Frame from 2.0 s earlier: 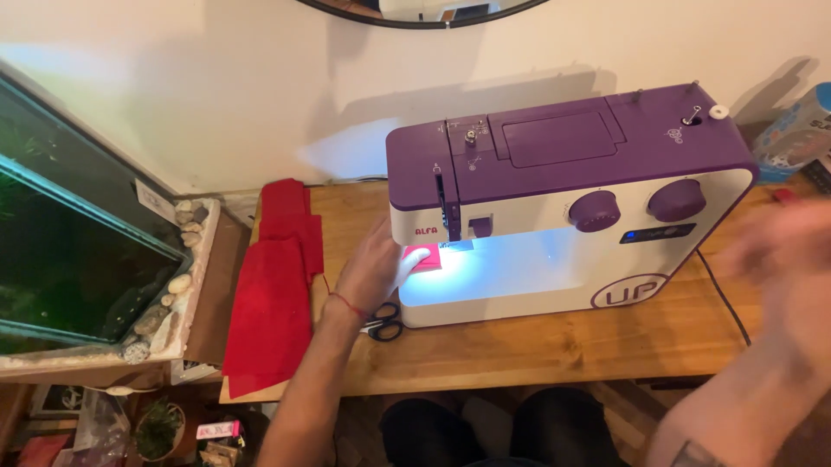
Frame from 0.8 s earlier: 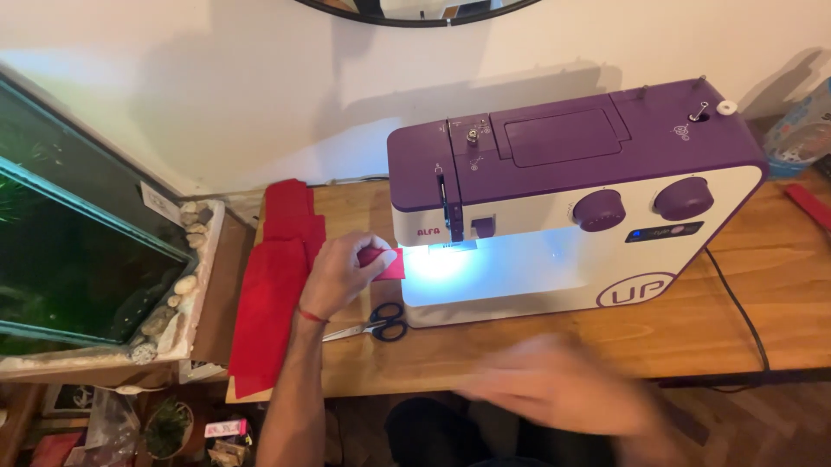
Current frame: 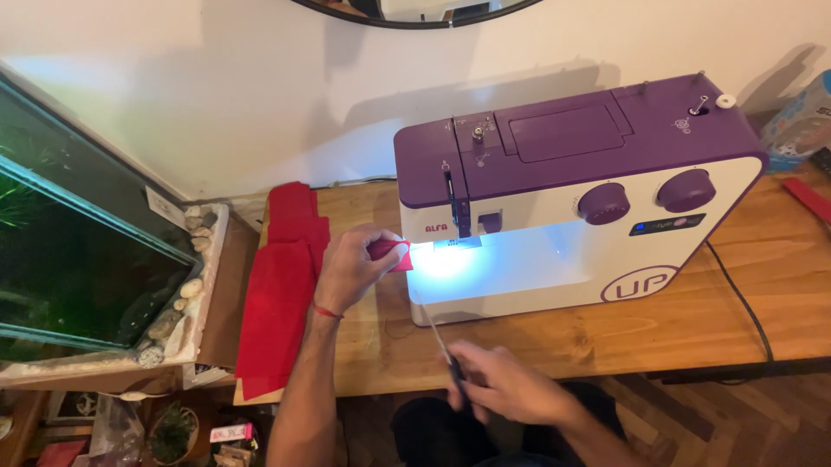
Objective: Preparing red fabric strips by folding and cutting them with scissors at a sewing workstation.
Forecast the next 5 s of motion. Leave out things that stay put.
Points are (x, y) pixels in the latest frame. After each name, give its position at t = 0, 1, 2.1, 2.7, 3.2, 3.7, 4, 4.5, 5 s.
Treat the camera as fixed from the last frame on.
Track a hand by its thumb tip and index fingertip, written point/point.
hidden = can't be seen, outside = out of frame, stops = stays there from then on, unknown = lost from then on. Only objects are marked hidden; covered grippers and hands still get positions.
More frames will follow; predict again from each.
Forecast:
small red fabric strip: (392, 254) (382, 274) (473, 327) (493, 309) (492, 321) (512, 363) (497, 383) (509, 370) (516, 370)
black-handled scissors: (448, 357) (409, 360) (422, 362) stops
left hand: (399, 249)/(397, 248) (376, 259)/(378, 251) (477, 317)/(475, 294) (499, 322)/(486, 308) (483, 312)/(492, 319) (501, 337)/(520, 320) (505, 340)/(505, 327) (512, 338)/(515, 319) (513, 343)/(507, 340)
right hand: (451, 382)/(434, 360) (421, 384)/(425, 364) (502, 313)/(500, 301) (496, 323)/(508, 300) (507, 321)/(493, 305) (514, 334)/(509, 323) (519, 337)/(522, 326) (532, 315)/(543, 311) (523, 320)/(511, 327)

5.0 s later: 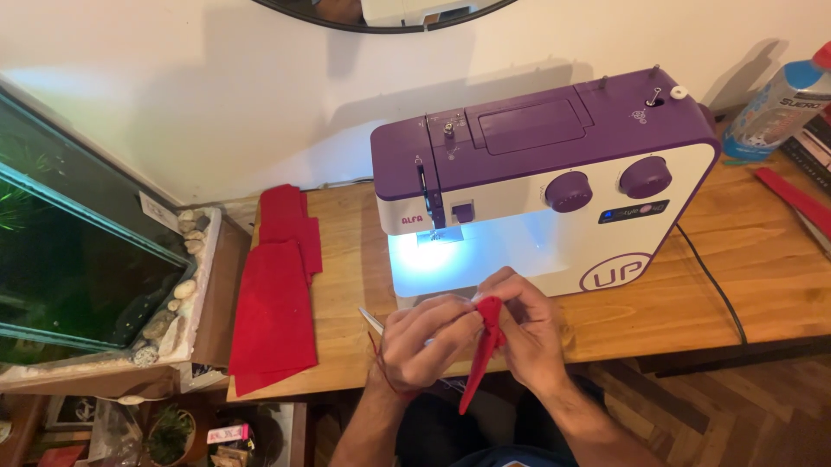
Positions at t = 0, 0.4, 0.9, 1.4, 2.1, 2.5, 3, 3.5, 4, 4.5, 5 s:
small red fabric strip: (484, 346) (469, 342) (476, 347) (483, 356) (482, 347) (466, 348) (454, 301) (448, 291) (455, 299) (463, 318) (471, 307)
left hand: (480, 320)/(474, 317) (464, 300)/(450, 307) (477, 314)/(475, 302) (470, 317)/(460, 314) (475, 334)/(478, 327) (469, 332)/(458, 310) (455, 301)/(463, 297) (456, 326)/(451, 318) (450, 310)/(444, 314) (450, 301)/(455, 306) (450, 317)/(451, 307)
right hand: (492, 300)/(482, 307) (485, 324)/(467, 306) (485, 310)/(484, 291) (482, 318)/(488, 315) (481, 314)/(499, 319) (467, 332)/(481, 296) (468, 328)/(470, 303) (475, 333)/(464, 319) (485, 306)/(484, 312) (483, 329)/(486, 315) (480, 336)/(477, 314)

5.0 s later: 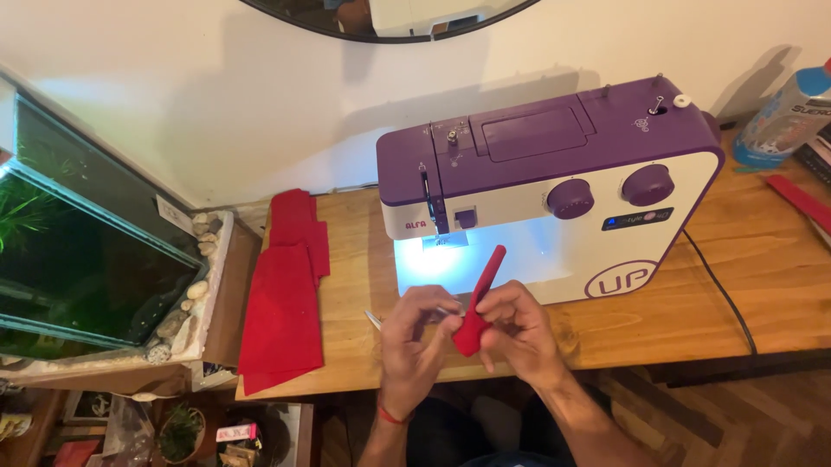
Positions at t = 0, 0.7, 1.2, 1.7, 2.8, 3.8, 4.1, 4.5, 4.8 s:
small red fabric strip: (475, 309) (464, 338) (479, 314) (489, 350) (471, 335) (474, 328) (469, 323) (442, 312) (449, 317)
left hand: (454, 318)/(455, 308) (461, 322)/(464, 325) (463, 311)/(463, 311) (477, 320)/(476, 323) (467, 345)/(474, 287) (461, 339)/(445, 317) (453, 330)/(456, 332) (439, 319)/(435, 329) (456, 321)/(448, 334)
right hand: (483, 338)/(481, 316) (485, 347)/(467, 358) (475, 334)/(473, 347) (511, 340)/(490, 363) (500, 341)/(468, 337) (482, 338)/(464, 327) (485, 334)/(463, 326) (480, 310)/(491, 287) (467, 327)/(465, 313)

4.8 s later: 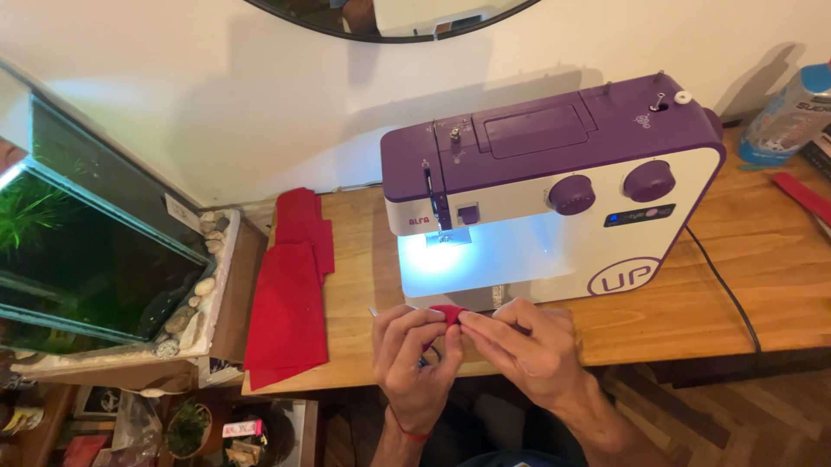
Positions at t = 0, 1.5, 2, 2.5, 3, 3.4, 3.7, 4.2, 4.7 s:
small red fabric strip: (448, 314) (456, 310) (460, 288) (462, 304) (465, 321) (463, 340) (464, 340) (462, 348) (467, 367)
left hand: (454, 317)/(446, 330) (430, 305)/(427, 309) (439, 316)/(444, 316) (433, 334)/(445, 339) (452, 329)/(453, 302) (451, 333)/(454, 329) (444, 330)/(448, 324) (448, 329)/(455, 326) (436, 339)/(437, 340)
right hand: (466, 324)/(464, 310) (475, 313)/(474, 314) (479, 328)/(475, 322) (482, 311)/(489, 275) (462, 341)/(467, 311) (471, 360)/(475, 348) (469, 342)/(473, 332) (474, 349)/(476, 320) (478, 334)/(492, 330)

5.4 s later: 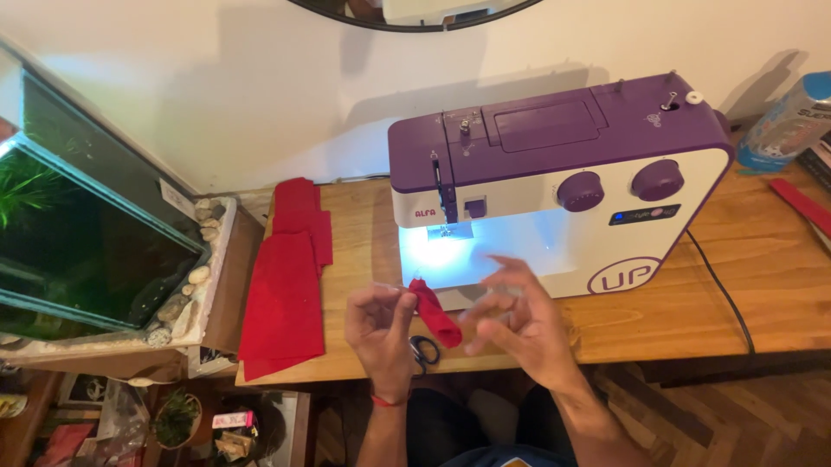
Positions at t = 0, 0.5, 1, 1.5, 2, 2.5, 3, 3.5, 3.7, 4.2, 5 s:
small red fabric strip: (435, 315) (441, 321) (466, 294) (449, 294) (456, 309) (465, 304) (460, 312) (455, 301) (458, 307) (479, 325) (474, 309)
left hand: (410, 298)/(397, 295) (420, 295)/(417, 294) (473, 320)/(450, 306) (449, 298)/(445, 312) (448, 300)/(451, 311) (445, 303)/(445, 308) (456, 321)/(450, 294) (461, 314)/(467, 307) (464, 312)/(467, 309) (469, 323)/(464, 318) (472, 313)/(466, 310)
right hand: (467, 323)/(472, 282) (463, 336)/(464, 340) (476, 309)/(476, 316) (471, 312)/(469, 297) (466, 310)/(471, 312) (491, 294)/(494, 307) (490, 320)/(489, 313) (480, 314)/(490, 313) (482, 309)/(487, 312) (498, 308)/(500, 307) (486, 297)/(489, 302)

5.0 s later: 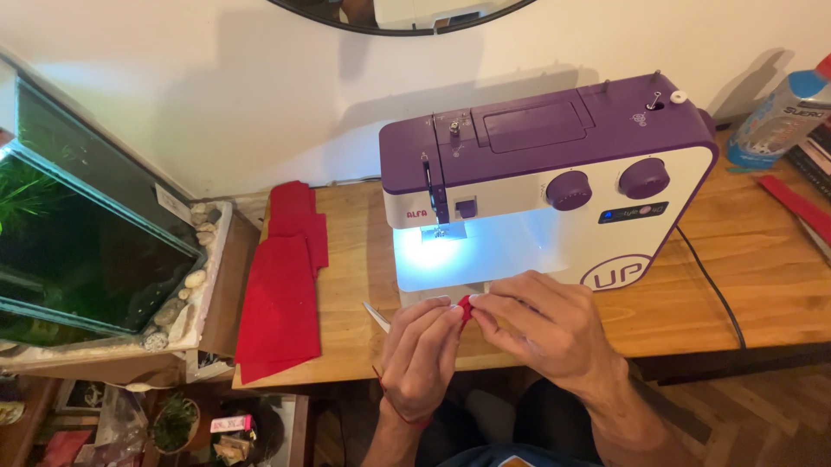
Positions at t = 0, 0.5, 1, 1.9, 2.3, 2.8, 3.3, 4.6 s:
small red fabric strip: (465, 309) (472, 318) (470, 301) (472, 297) (462, 298) (468, 303) (495, 297) (503, 377)
left hand: (463, 313)/(457, 310) (475, 331)/(469, 321) (454, 316)/(459, 317) (467, 329)/(457, 301) (463, 312)/(453, 306) (480, 323)/(452, 296) (464, 326)/(450, 319) (482, 344)/(479, 338)
right hand: (477, 297)/(479, 302) (485, 297)/(488, 309) (491, 308)/(492, 308) (487, 292)/(479, 300) (479, 301)/(477, 288) (491, 287)/(490, 283) (529, 269)/(517, 280) (513, 345)/(503, 347)

